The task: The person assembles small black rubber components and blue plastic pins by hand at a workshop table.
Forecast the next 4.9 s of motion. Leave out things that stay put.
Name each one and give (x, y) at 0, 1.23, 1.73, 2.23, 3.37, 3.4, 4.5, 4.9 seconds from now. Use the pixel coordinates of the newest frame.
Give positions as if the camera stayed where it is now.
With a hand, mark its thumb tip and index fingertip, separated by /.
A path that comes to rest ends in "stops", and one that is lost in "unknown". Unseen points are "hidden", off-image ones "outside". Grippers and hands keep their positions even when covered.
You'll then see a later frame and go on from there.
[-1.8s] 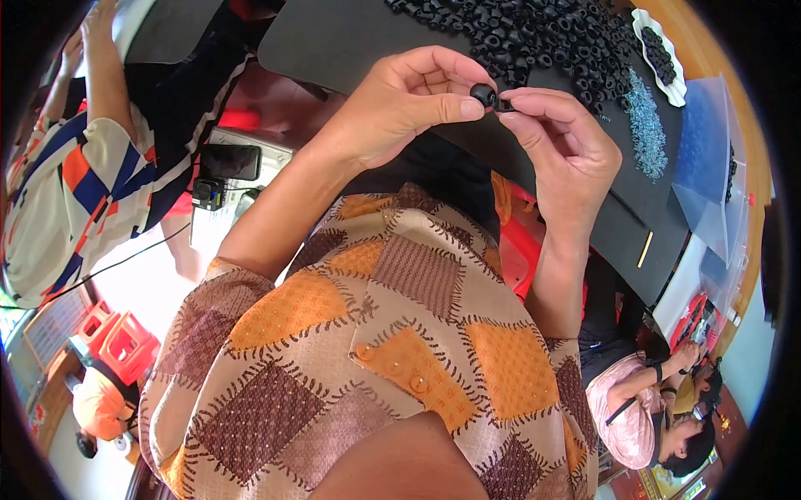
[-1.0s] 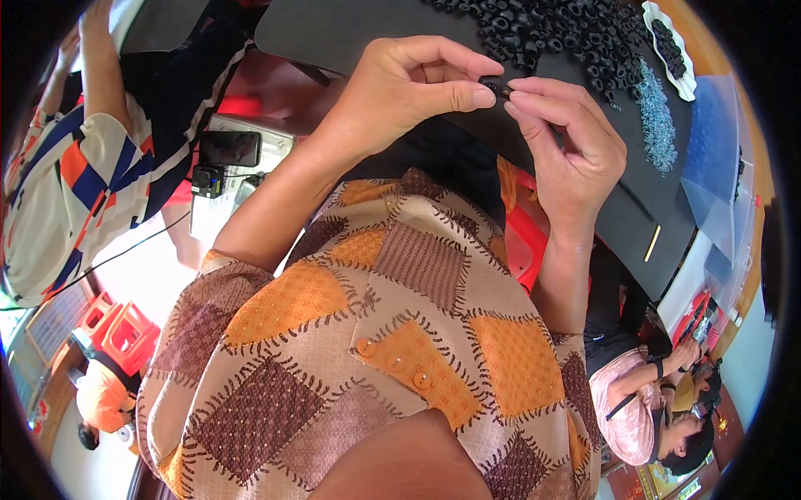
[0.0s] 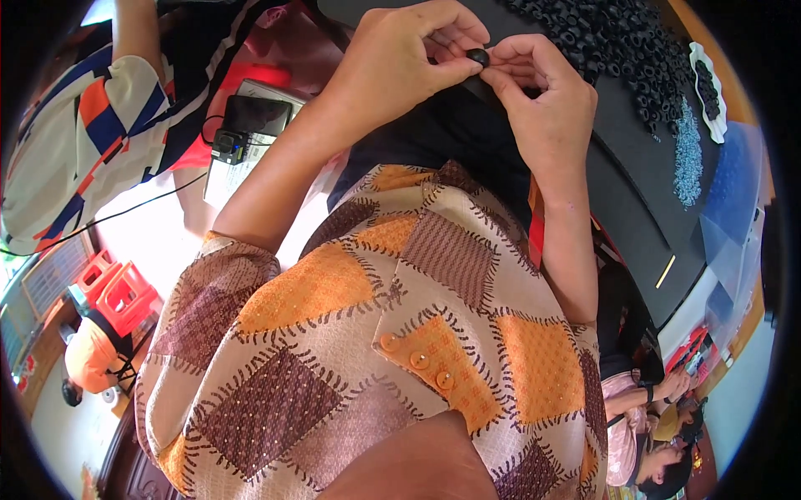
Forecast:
round black rubber cap: (477, 57) (501, 68) (511, 74) (521, 80) (551, 75) (552, 77) (596, 115) (594, 112)
left hand: (477, 62)/(476, 42) (501, 79)/(501, 59) (501, 85)/(505, 67) (516, 89)/(516, 73) (535, 78)/(545, 74) (534, 79)/(545, 78) (572, 106)/(585, 120) (578, 108)/(590, 101)
right hand: (488, 68)/(498, 53) (714, 119)/(685, 146) (575, 67)/(556, 117) (680, 81)/(649, 124) (535, 93)/(549, 46) (535, 96)/(549, 54) (586, 128)/(599, 100) (619, 127)/(574, 126)

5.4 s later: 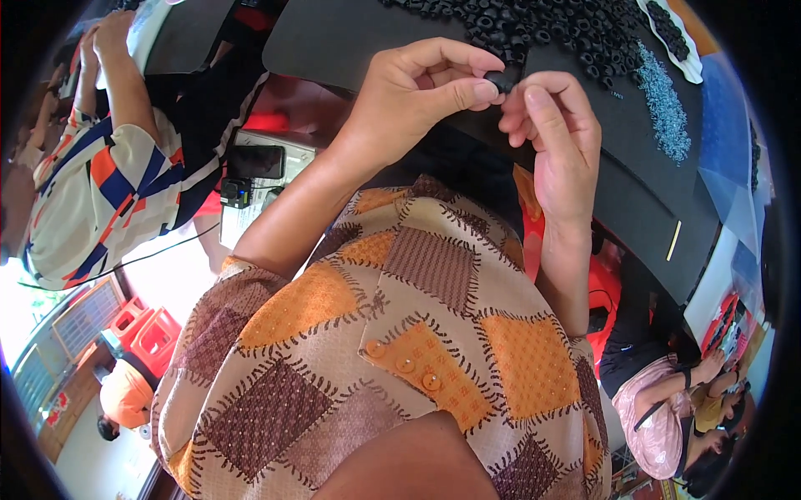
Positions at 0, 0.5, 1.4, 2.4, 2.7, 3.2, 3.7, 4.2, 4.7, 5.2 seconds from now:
round black rubber cap: (497, 81) (493, 99) (488, 95) (479, 103) (478, 101) (483, 114) (478, 127) (478, 133) (470, 133) (472, 121)
left hand: (485, 94)/(495, 66) (475, 106)/(490, 88) (478, 106)/(486, 84) (468, 117)/(477, 91) (467, 111)/(477, 84) (466, 121)/(478, 100) (465, 134)/(474, 116) (467, 143)/(473, 123) (456, 143)/(462, 125) (460, 133)/(463, 112)
right hand: (526, 91)/(511, 96) (500, 109)/(500, 90) (514, 105)/(510, 97) (485, 115)/(493, 122) (497, 115)/(497, 97) (492, 122)/(490, 110) (487, 134)/(493, 127) (485, 139)/(498, 140) (479, 141)/(484, 138) (472, 130)/(491, 130)

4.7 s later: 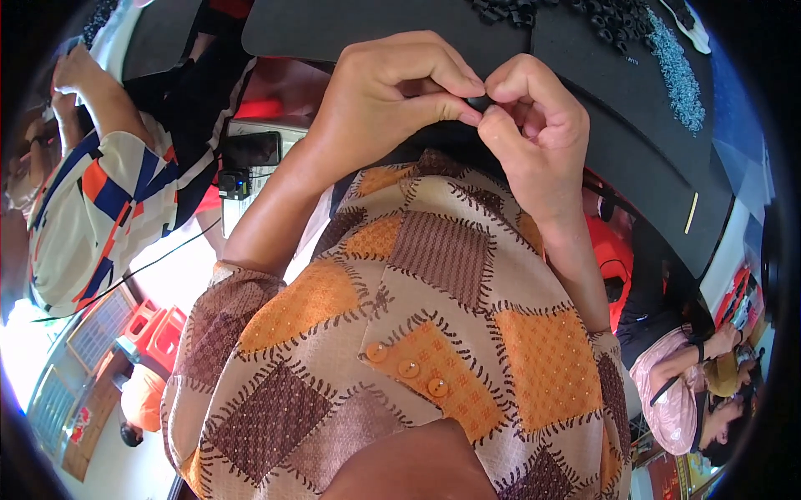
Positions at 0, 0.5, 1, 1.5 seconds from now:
round black rubber cap: (481, 101) (482, 88) (474, 85) (488, 94)
left hand: (466, 112)/(472, 93) (470, 101)/(472, 78) (474, 106)/(466, 83) (489, 112)/(482, 94)

